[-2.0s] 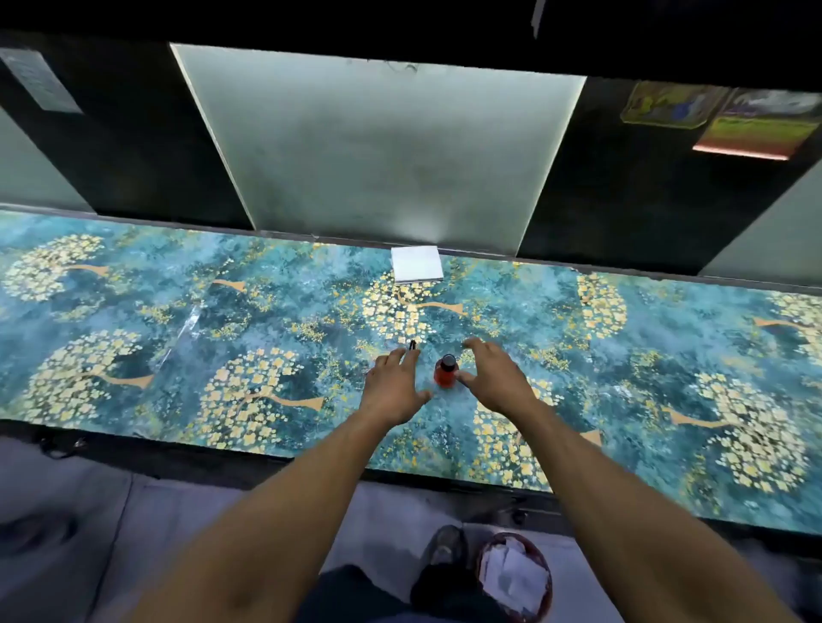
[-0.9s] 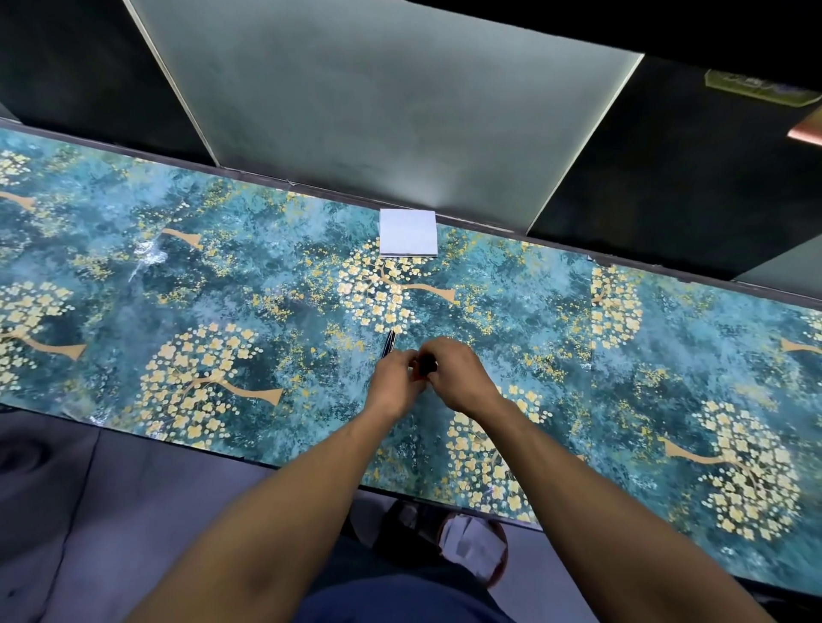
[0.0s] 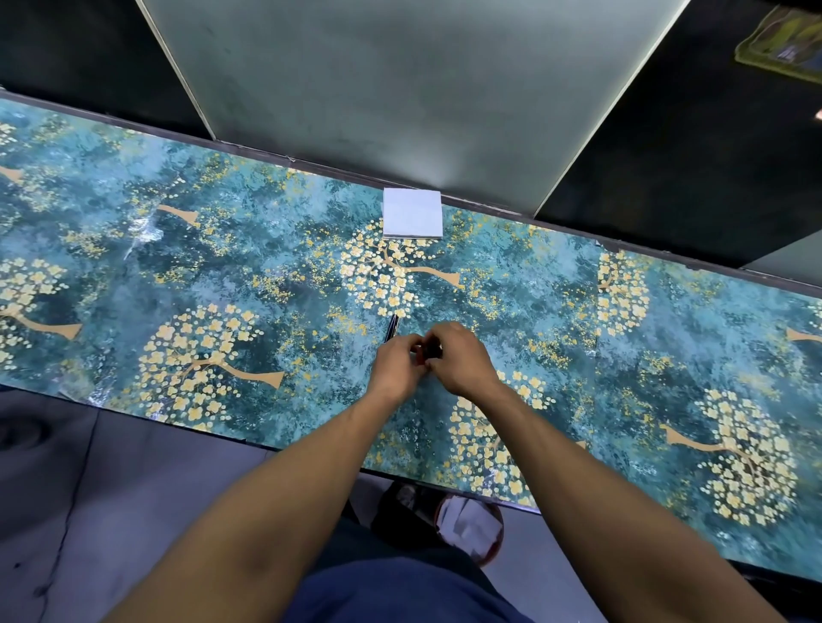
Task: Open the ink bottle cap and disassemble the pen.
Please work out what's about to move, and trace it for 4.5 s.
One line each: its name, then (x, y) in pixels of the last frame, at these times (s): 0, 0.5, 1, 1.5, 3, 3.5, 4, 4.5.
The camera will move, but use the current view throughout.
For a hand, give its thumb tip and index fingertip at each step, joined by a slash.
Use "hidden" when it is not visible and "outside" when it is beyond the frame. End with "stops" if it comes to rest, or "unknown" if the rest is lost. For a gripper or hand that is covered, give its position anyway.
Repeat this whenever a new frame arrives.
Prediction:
black ink bottle cap: (433, 347) (435, 346) (431, 350) (431, 350) (463, 378) stops
black pen cap: (392, 326) (392, 326) (392, 326) (392, 326) (391, 328) (391, 312) (378, 310) (391, 308)
black pen barrel: hidden hidden hidden hidden (384, 356) (384, 345) (367, 343) (357, 366)
left hand: (422, 369)/(429, 349) (424, 367)/(431, 350) (424, 370)/(428, 349) (423, 369)/(429, 352) (389, 367)/(377, 363) (383, 355)/(380, 353) (366, 358)/(363, 355) (359, 380)/(355, 380)
right hand: (428, 362)/(429, 349) (429, 362)/(429, 347) (429, 360)/(426, 344) (430, 358)/(430, 346) (450, 331)/(451, 305) (409, 305)/(418, 294) (371, 287)/(385, 300) (404, 318)/(392, 313)

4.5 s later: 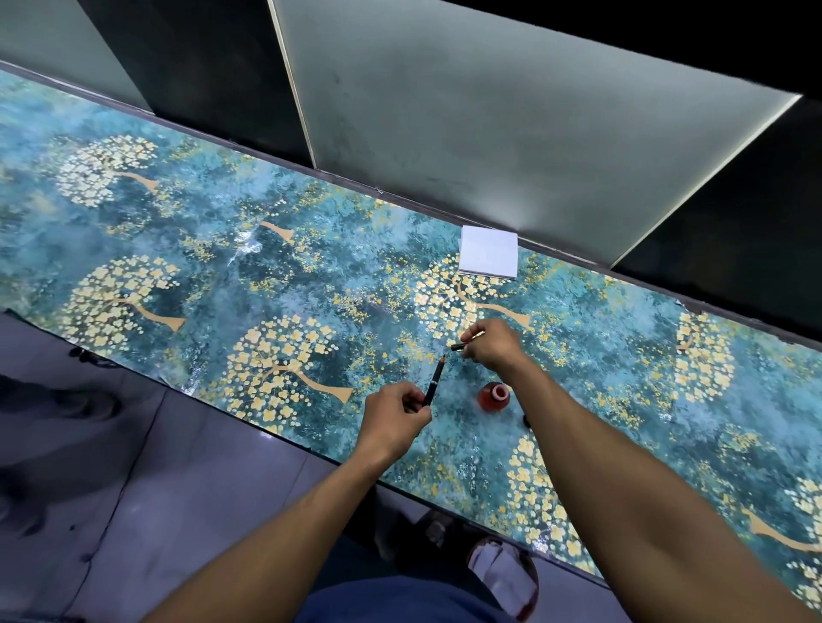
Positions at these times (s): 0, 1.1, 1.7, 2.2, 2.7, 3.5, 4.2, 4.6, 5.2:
black pen barrel: (429, 394) (444, 379) (425, 394) (448, 383) (462, 374) (459, 357) (451, 366) (441, 374) (433, 384)
black pen nib section: (439, 367) (453, 364) stops
red-tipped ink absorber: hidden hidden hidden hidden hidden (433, 369) (430, 354) (408, 357) (407, 384)
left hand: (429, 408)/(426, 407) (442, 393)/(441, 390) (424, 406)/(422, 404) (445, 376)/(443, 377) (455, 373)/(461, 379) (442, 361)/(444, 364) (433, 352)/(430, 346) (399, 340)/(395, 336) (406, 366)/(401, 362)
right hand: (474, 353)/(464, 346) (445, 347)/(463, 358) (453, 354)/(463, 358) (447, 363)/(445, 360) (464, 384)/(458, 369) (464, 360)/(465, 349) (456, 380)/(459, 368) (457, 385)/(454, 386) (446, 388)/(448, 389)

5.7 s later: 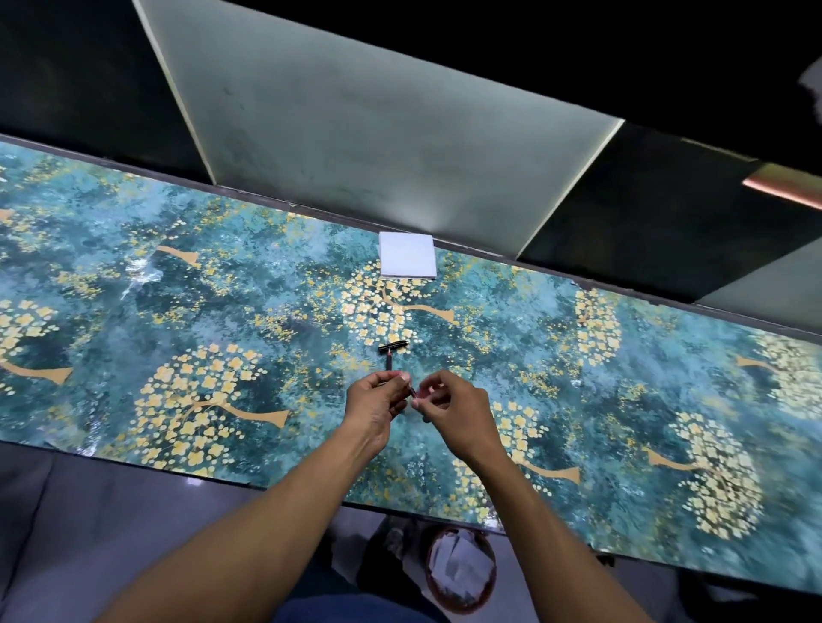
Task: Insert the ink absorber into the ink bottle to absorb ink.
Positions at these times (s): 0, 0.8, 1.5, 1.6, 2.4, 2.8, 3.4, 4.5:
red-tipped ink absorber: (412, 393) (457, 394) (450, 388) stops
left hand: (409, 378)/(405, 378) (461, 393)/(462, 398) (454, 388)/(458, 394) (452, 387)/(455, 393) (449, 386)/(448, 390) stops
right hand: (412, 402)/(421, 393) (464, 400)/(464, 398) (459, 390)/(456, 390) (458, 390)/(453, 390) stops

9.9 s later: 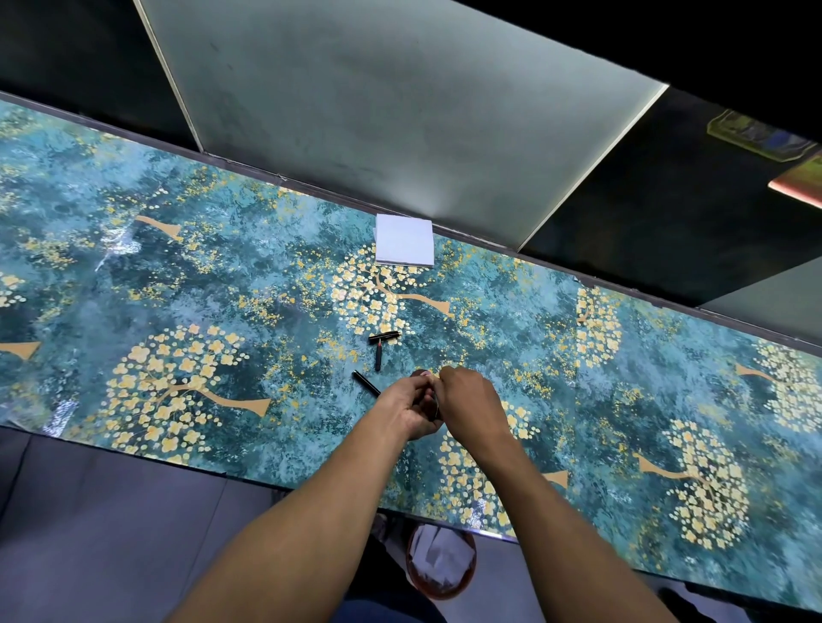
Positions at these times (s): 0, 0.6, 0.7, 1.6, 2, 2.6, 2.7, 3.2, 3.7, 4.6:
right hand: (436, 374)/(445, 388) (440, 374)/(444, 391) (438, 374)/(444, 391) (439, 373)/(444, 379) (443, 385)/(440, 379) (437, 383)/(440, 379) (439, 384)/(440, 378) (443, 393)/(437, 379) (438, 384)/(440, 378) (439, 383)/(440, 378)

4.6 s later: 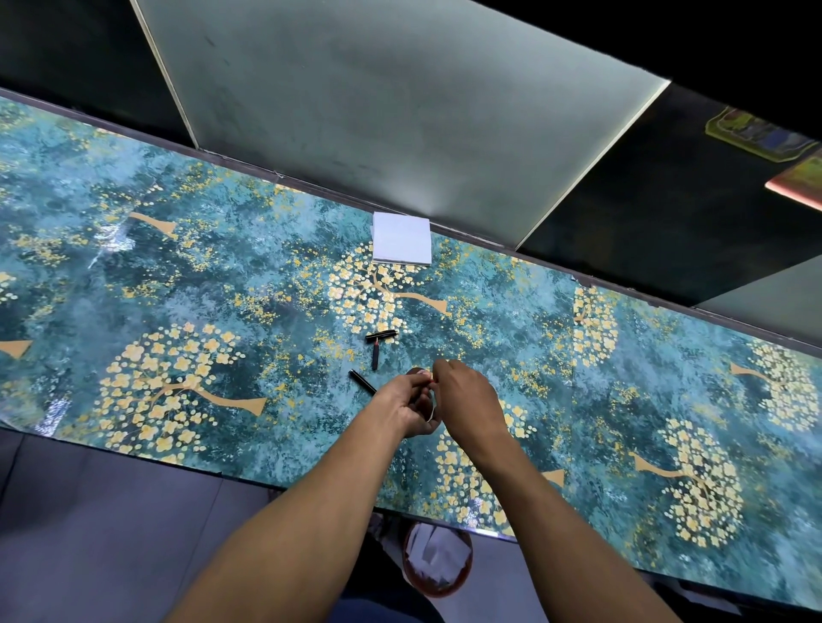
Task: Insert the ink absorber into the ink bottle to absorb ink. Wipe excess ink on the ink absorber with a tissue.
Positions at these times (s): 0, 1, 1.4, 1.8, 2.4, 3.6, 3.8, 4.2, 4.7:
red-tipped ink absorber: (432, 379) (432, 380) (429, 378) (433, 380) (436, 398) (385, 347) (372, 341) (358, 346) (361, 348)
left hand: (435, 379)/(432, 385) (435, 380)/(432, 387) (434, 381)/(430, 386) (436, 381)/(436, 388) (440, 406)/(440, 404) (380, 352)/(382, 358) (368, 349)/(371, 355) (356, 352)/(361, 360) (358, 354)/(362, 362)
right hand: (437, 382)/(437, 377) (432, 381)/(438, 382) (436, 378)/(438, 382) (440, 378)/(443, 393) (445, 399)/(445, 416) (426, 291)/(431, 306) (411, 278)/(412, 287) (393, 257)/(396, 255) (400, 247)/(394, 247)

